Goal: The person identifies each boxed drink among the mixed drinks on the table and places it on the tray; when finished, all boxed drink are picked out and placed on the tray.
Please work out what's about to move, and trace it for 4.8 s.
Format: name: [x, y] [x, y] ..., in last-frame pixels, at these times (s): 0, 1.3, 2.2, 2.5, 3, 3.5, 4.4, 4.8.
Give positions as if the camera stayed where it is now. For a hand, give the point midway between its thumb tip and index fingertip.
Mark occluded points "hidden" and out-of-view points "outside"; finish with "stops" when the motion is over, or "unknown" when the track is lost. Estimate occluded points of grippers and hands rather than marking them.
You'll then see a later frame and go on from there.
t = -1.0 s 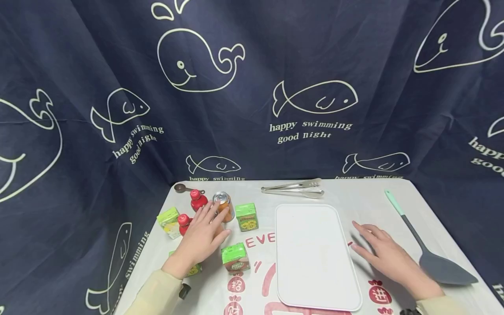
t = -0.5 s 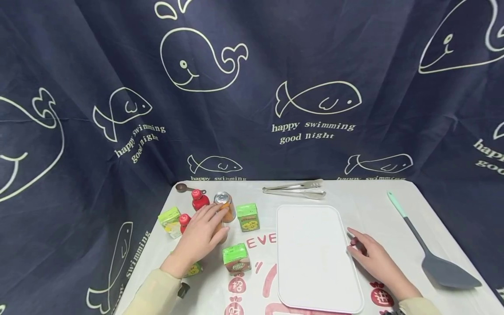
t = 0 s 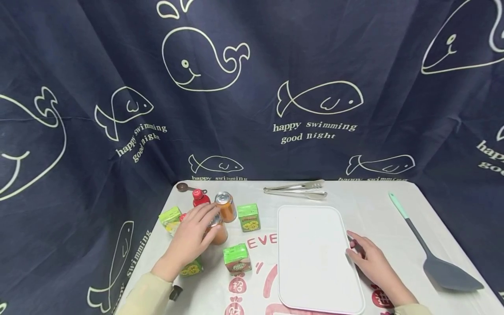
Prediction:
left hand: [224, 218] [180, 212] [169, 218] stops

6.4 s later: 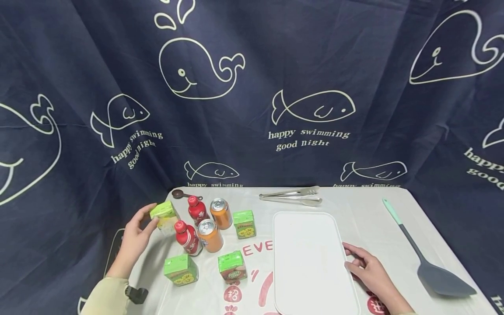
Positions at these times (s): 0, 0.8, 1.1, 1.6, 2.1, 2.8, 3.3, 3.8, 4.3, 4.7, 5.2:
yellow-green juice box: [165, 217] [169, 207] [173, 206] [180, 204] [194, 201] [216, 198] [230, 196] [245, 195] [259, 194] [268, 197] [280, 201]
left hand: [161, 212] [163, 201] [166, 200] [174, 197] [189, 194] [213, 191] [227, 188] [244, 188] [259, 188] [268, 190] [281, 194]

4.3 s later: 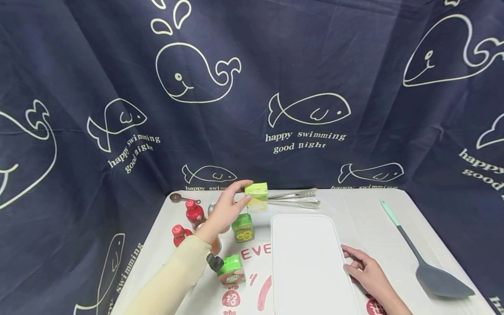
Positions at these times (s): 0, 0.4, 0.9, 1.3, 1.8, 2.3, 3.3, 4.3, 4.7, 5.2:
yellow-green juice box: [257, 197] [266, 200] [277, 204] [287, 209] [297, 215] [306, 220] [318, 227] stops
left hand: [257, 190] [266, 193] [278, 196] [289, 200] [298, 205] [308, 211] [319, 218] [320, 218] [317, 219] [300, 218]

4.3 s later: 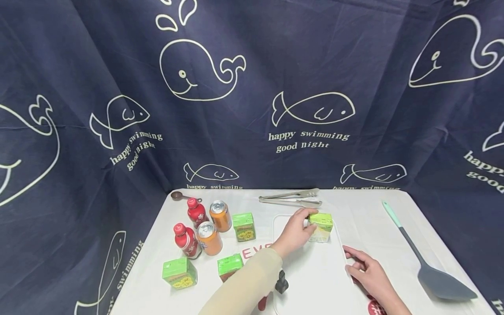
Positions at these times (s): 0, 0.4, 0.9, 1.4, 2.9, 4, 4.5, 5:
left hand: [323, 219] [320, 220] [303, 219] [286, 222] [238, 241] [195, 258] [182, 267] [175, 270]

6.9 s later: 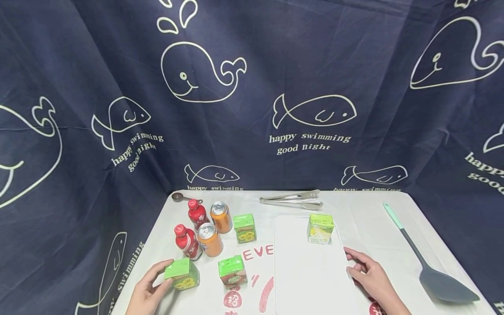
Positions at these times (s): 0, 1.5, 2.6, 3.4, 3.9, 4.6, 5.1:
green juice box with yellow print: [182, 274] [195, 253] [220, 242] [241, 240] [248, 240] [266, 242] [281, 247]
left hand: [177, 272] [187, 246] [214, 236] [235, 234] [244, 233] [263, 236] [279, 241]

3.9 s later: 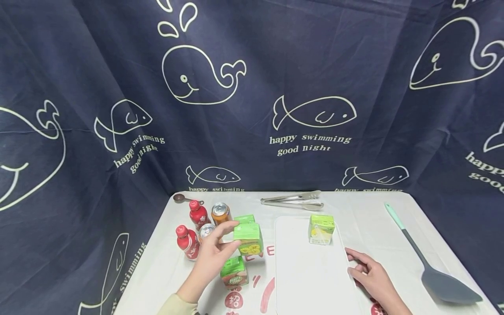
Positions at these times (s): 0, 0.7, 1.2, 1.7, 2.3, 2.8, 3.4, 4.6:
green juice box with yellow print: [248, 240] [266, 242] [281, 248] [295, 253] [310, 258] [321, 260] [326, 262] [325, 262]
left hand: [244, 233] [263, 237] [279, 242] [294, 247] [310, 252] [320, 256] [326, 257] [319, 256]

